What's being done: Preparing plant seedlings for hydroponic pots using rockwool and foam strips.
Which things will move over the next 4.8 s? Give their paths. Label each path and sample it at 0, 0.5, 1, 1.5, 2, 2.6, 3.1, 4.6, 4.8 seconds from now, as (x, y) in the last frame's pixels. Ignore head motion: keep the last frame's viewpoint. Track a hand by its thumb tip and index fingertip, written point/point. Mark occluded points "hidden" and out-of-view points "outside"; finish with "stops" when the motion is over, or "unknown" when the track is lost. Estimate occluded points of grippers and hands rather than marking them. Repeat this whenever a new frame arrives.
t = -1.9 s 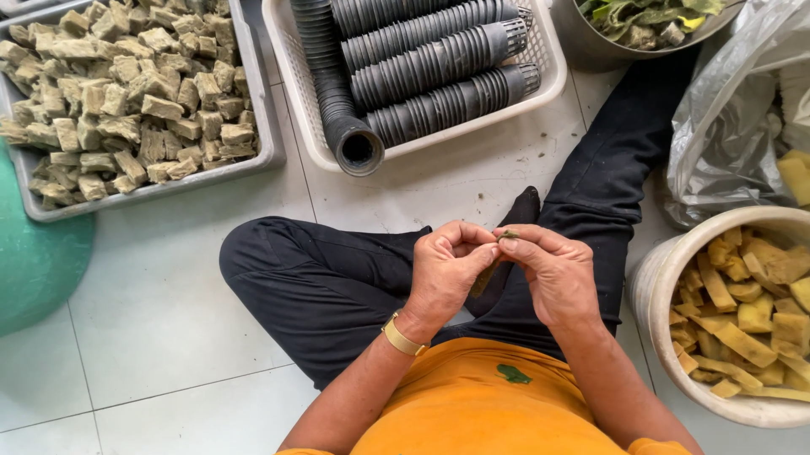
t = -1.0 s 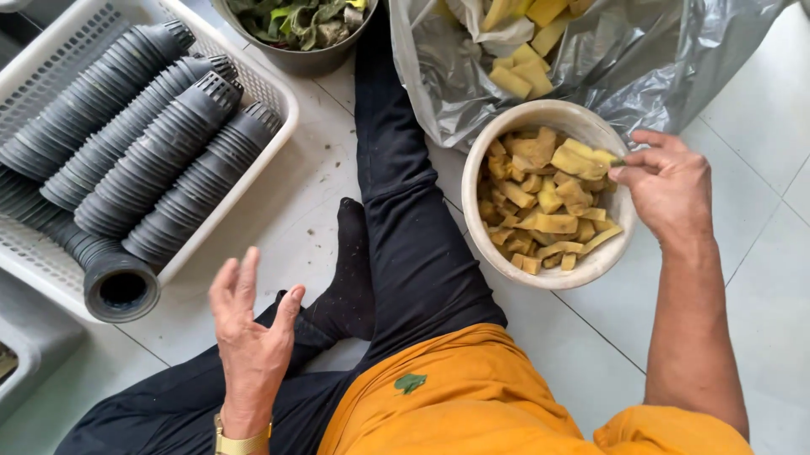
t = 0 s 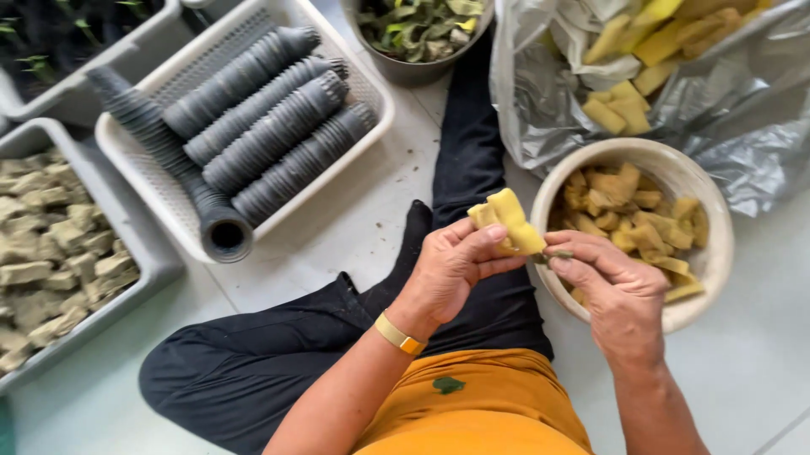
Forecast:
dark green fabric wick strip: (549, 257) (487, 301) (458, 314) (428, 323) (368, 289) (357, 283) (314, 290) (214, 339) (196, 345)
yellow foam strip: (508, 224) (440, 255) (406, 311) (363, 291) (344, 302) (332, 313) (289, 301) (190, 368) (150, 380)
left hand: (498, 233)/(514, 222) (433, 264)/(445, 235) (370, 270)/(408, 275) (373, 277)/(365, 250) (361, 294)/(362, 251) (355, 303)/(343, 267) (304, 289)/(308, 267) (210, 354)/(197, 345) (174, 366)/(165, 360)
right hand: (558, 265)/(557, 249) (481, 275)/(467, 271) (460, 311)/(445, 290) (428, 290)/(412, 277) (378, 288)/(370, 277) (368, 283)/(363, 273) (331, 287)/(323, 273) (222, 317)/(206, 301) (158, 336)/(141, 319)

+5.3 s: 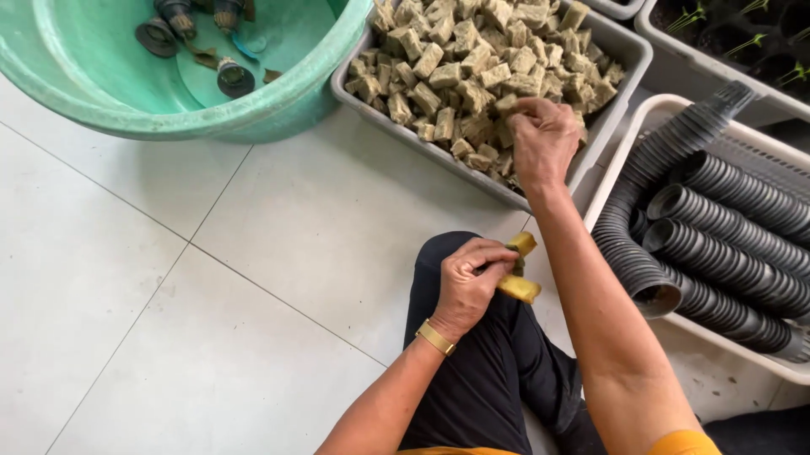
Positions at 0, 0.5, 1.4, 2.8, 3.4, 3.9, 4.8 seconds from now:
dark green fabric wick strip: (516, 262) (516, 248) (564, 274) hidden hidden hidden hidden
yellow foam strip: (519, 269) (519, 256) (563, 278) (731, 419) (727, 411) outside (767, 445)
beige rockwool cube: hidden (502, 98) (632, 296) (721, 393) (736, 389) (800, 434) (774, 419)
left hand: (508, 261)/(514, 254) (508, 253)/(513, 246) (549, 271)/(557, 263) (734, 408)/(784, 398) (687, 384)/(715, 353) (761, 451)/(806, 449) (740, 428)/(746, 408)
right hand: (518, 115)/(525, 98) (494, 111)/(512, 90) (646, 315)/(646, 282) (731, 409)/(746, 387) (754, 418)/(782, 395) (796, 441)/(805, 416) outside

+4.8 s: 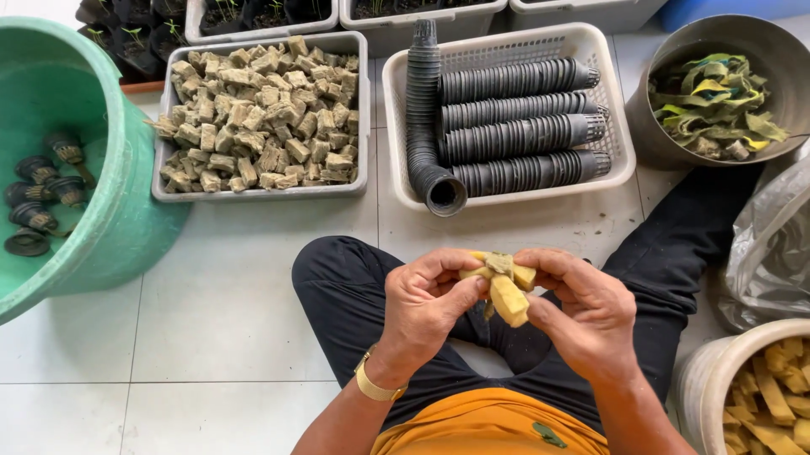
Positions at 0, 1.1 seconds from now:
left hand: (484, 285)/(483, 268) (495, 306)/(497, 268)
right hand: (525, 295)/(528, 258) (548, 290)/(552, 280)

